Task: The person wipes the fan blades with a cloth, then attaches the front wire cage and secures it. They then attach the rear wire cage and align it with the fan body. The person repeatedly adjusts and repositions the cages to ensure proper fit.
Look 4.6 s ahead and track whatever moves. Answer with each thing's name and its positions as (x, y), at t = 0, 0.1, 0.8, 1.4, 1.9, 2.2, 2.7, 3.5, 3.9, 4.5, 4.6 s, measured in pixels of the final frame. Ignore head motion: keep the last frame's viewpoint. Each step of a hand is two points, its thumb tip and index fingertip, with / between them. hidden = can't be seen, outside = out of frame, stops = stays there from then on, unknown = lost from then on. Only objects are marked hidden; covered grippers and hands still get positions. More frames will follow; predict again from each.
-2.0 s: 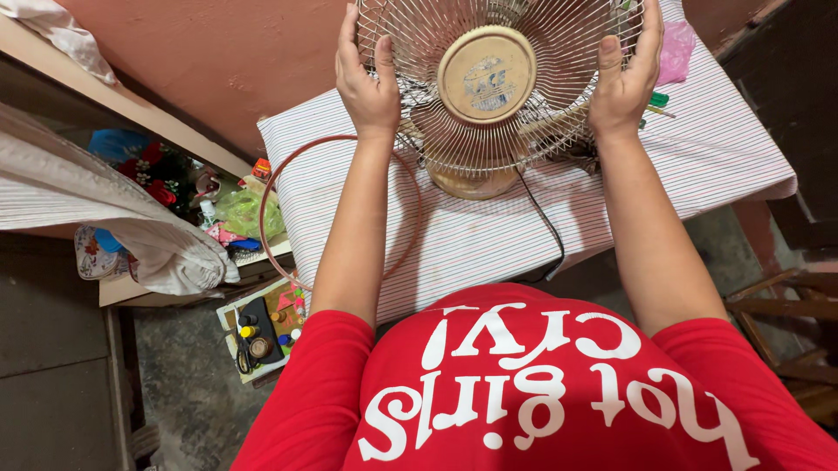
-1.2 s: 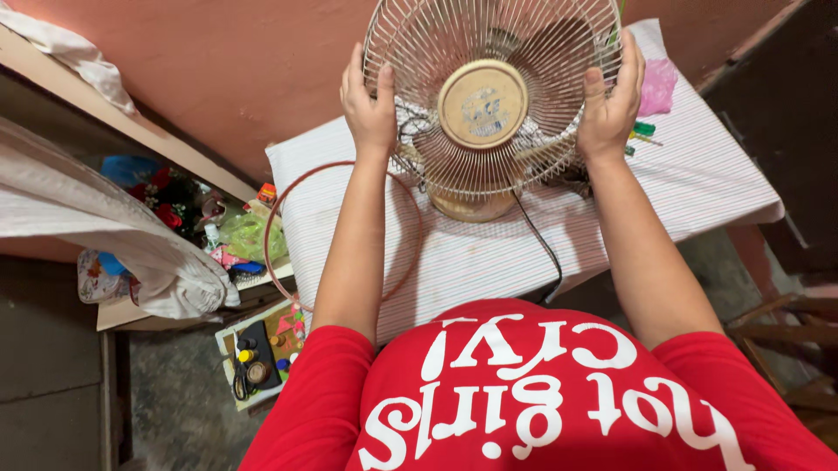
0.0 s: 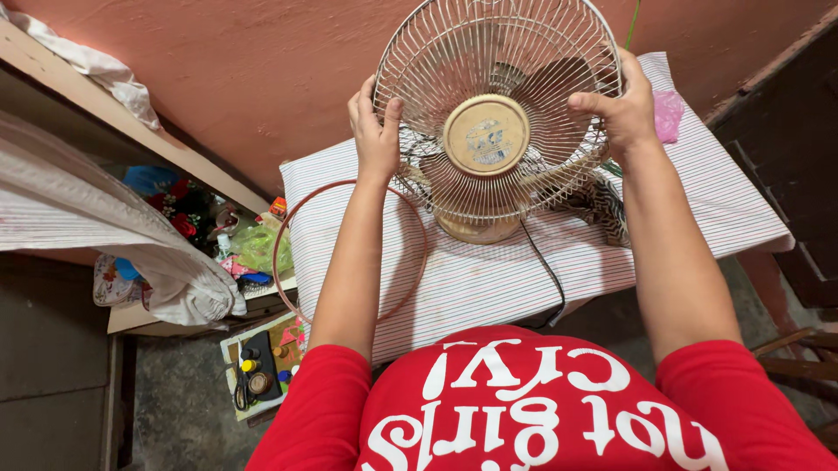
front wire fan cage with cream center cap: (491, 115) (493, 113) (521, 107) (541, 102) (522, 105) (513, 115) (511, 120) (511, 121) (504, 127) (497, 109) (493, 108)
pink plastic cage rim ring: (351, 256) (351, 256) (360, 247) (327, 209) (258, 128) (338, 120) (398, 117) (382, 103) (443, 98) (432, 92) (430, 96)
left hand: (396, 96)/(371, 75) (400, 97)/(372, 75) (299, 261)/(278, 275) (250, 258)/(242, 247) (209, 211)/(194, 194) (284, 190)/(276, 177) (350, 187)/(346, 173) (347, 142)/(347, 141) (380, 107)/(390, 103) (369, 111)/(365, 123) (364, 113)/(362, 137)
right hand: (570, 97)/(597, 48) (574, 96)/(599, 48) (609, 81)/(624, 39) (639, 73)/(634, 71) (610, 81)/(636, 36) (610, 76)/(641, 44) (590, 98)/(626, 79) (584, 98)/(630, 66) (576, 103)/(620, 74) (581, 46)/(596, 30) (568, 35)/(579, 35)

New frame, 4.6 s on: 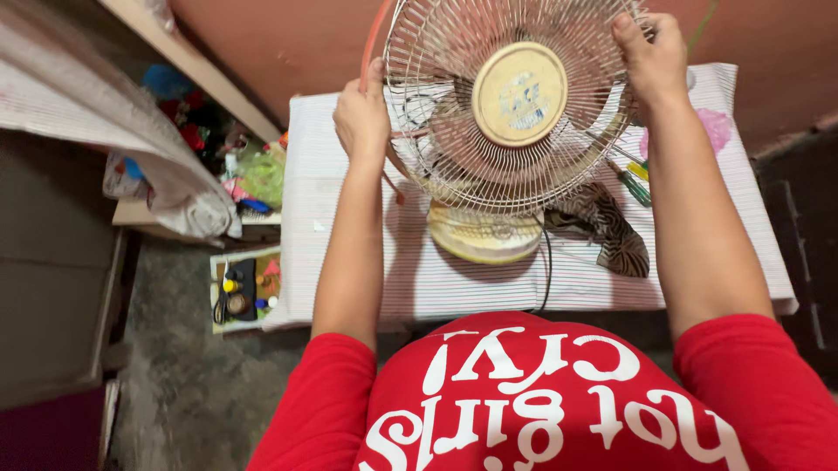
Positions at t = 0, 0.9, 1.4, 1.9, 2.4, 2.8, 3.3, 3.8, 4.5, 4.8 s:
front wire fan cage with cream center cap: (517, 92) (466, 102) (473, 110) (455, 115) (557, 36) (697, 70) (641, 82) (588, 73) (609, 65) (558, 53)
cream table fan body with pink blades: (498, 150) (476, 174) (482, 184) (475, 178) (483, 160) (483, 160) (483, 160) (480, 153) (457, 159) (428, 172)
pink plastic cage rim ring: (443, 65) (406, 98) (399, 113) (406, 103) (418, 53) (522, 31) (388, 94) stops
left hand: (378, 64)/(373, 90) (355, 108)/(350, 143) (327, 126)/(339, 136) (339, 123)/(347, 133) (365, 17)/(376, 26) outside (531, 15)/(520, 4) (412, 81)/(393, 87) (370, 127)/(348, 122) (335, 163)/(315, 160)
right hand: (618, 29)/(631, 33) (512, 41)/(540, 57) (513, 40)/(544, 60) (512, 22)/(518, 50) outside/(647, 19) (831, 118)/(773, 123) (740, 125)/(688, 125) (682, 109)/(637, 109) (704, 100)/(656, 105) (665, 70)/(623, 85)

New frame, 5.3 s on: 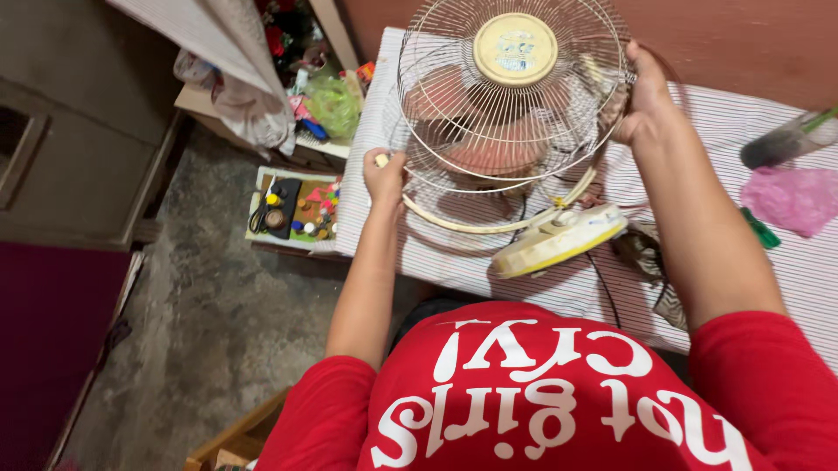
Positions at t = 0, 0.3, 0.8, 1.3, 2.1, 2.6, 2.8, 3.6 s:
front wire fan cage with cream center cap: (515, 68) (496, 84) (494, 98) (481, 104) (460, 110) (454, 121) stops
cream table fan body with pink blades: (505, 175) (510, 174) (521, 180) (519, 185) (504, 190) (502, 193) (502, 192) (512, 177)
left hand: (402, 154)/(388, 149) (405, 164)/(392, 160) (386, 160)/(396, 153) (398, 130)/(391, 144) (379, 136)/(377, 140) (379, 145)/(368, 148) (398, 153)/(372, 150) (425, 112)/(424, 98)
right hand: (633, 43)/(596, 62) (603, 26)/(576, 48) (585, 42)/(598, 64) (576, 43)/(585, 68) (557, 43)/(567, 51) (541, 59)/(552, 76) (539, 55)/(557, 64) (709, 83)/(786, 50)

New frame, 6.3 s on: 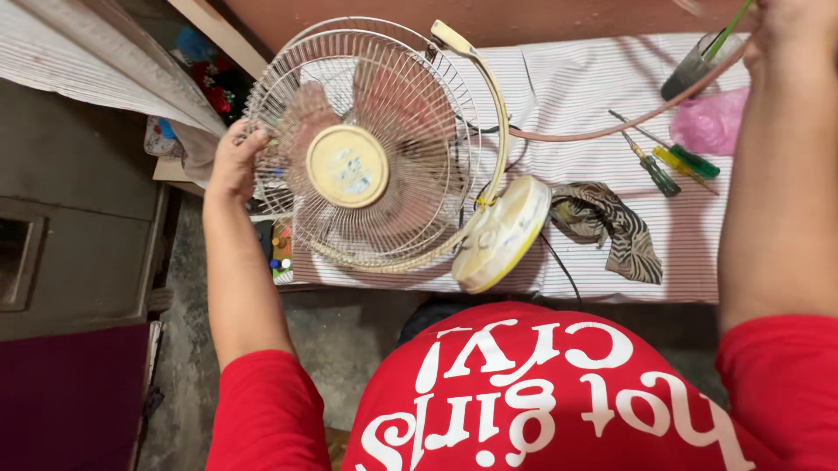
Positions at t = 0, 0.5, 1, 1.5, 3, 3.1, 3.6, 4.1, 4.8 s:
front wire fan cage with cream center cap: (350, 160) (366, 145) (363, 154) (360, 165) (349, 156) (347, 152) (361, 148) (362, 147) (367, 154)
pink plastic cage rim ring: (642, 33) (739, 29) (675, 120) (658, 139) (527, 117) stops
left hand: (263, 132)/(263, 123) (288, 117)/(287, 122) (286, 127)/(299, 126) (285, 141)/(302, 140) (277, 134)/(295, 141) (277, 132)/(296, 139) (294, 132)/(296, 135) (293, 133)/(295, 135) (298, 141)/(296, 147)
right hand: outside outside (801, 68)/(794, 72) (729, 153)/(753, 136) (387, 147)/(427, 117) (386, 140)/(425, 108) (401, 136)/(431, 108) (411, 132)/(456, 115) (419, 126)/(463, 118)

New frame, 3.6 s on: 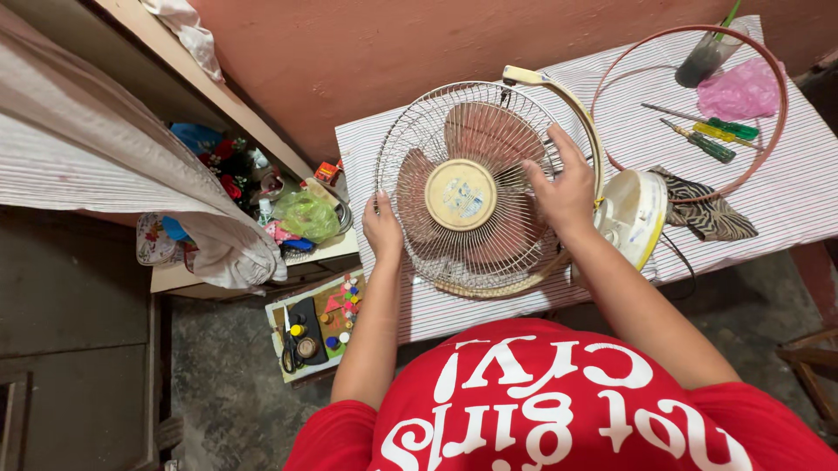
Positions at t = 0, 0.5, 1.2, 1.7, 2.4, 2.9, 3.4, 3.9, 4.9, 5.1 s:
left hand: (381, 193)/(375, 196) (380, 194)/(374, 197) (387, 201)/(376, 208) (389, 209)/(378, 217) (401, 212)/(377, 219) (398, 210)/(376, 217) (399, 214)/(377, 221) (402, 217)/(379, 223) (389, 215)/(377, 220) (383, 215)/(388, 215)
right hand: (527, 166)/(552, 131) (527, 160)/(564, 133) (535, 152)/(563, 136) (536, 165)/(578, 137) (554, 175)/(576, 149) (553, 178)/(576, 153) (556, 174)/(577, 149) (559, 170)/(578, 146) (545, 168)/(578, 136) (535, 165)/(576, 130)

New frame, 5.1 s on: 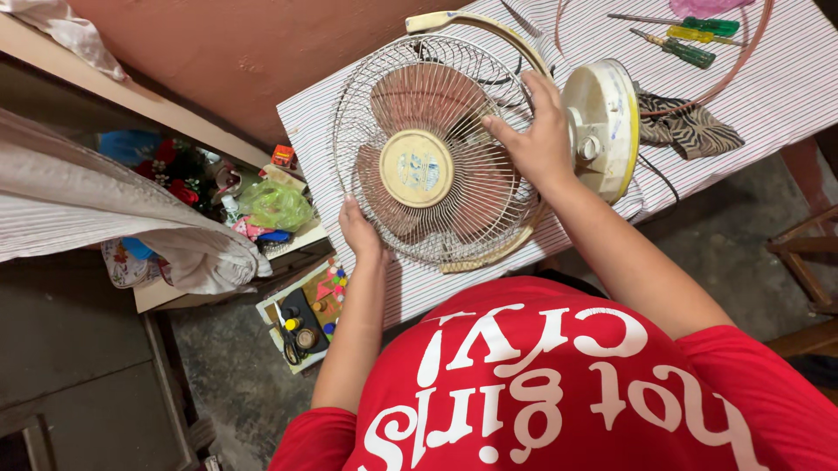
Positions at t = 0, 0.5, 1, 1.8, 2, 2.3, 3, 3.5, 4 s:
left hand: (347, 199)/(355, 197) (347, 199)/(359, 195) (348, 201)/(338, 207) (356, 201)/(346, 207) (359, 200)/(348, 206) (364, 200)/(347, 205) (356, 203)/(350, 208) (367, 214)/(356, 221) (351, 206)/(369, 205)
right hand: (487, 120)/(527, 72) (479, 121)/(518, 74) (483, 116)/(521, 70) (484, 115)/(518, 75) (486, 115)/(519, 75) (485, 113)/(520, 73) (478, 104)/(503, 64) (466, 95)/(485, 49) (469, 99)/(485, 52)

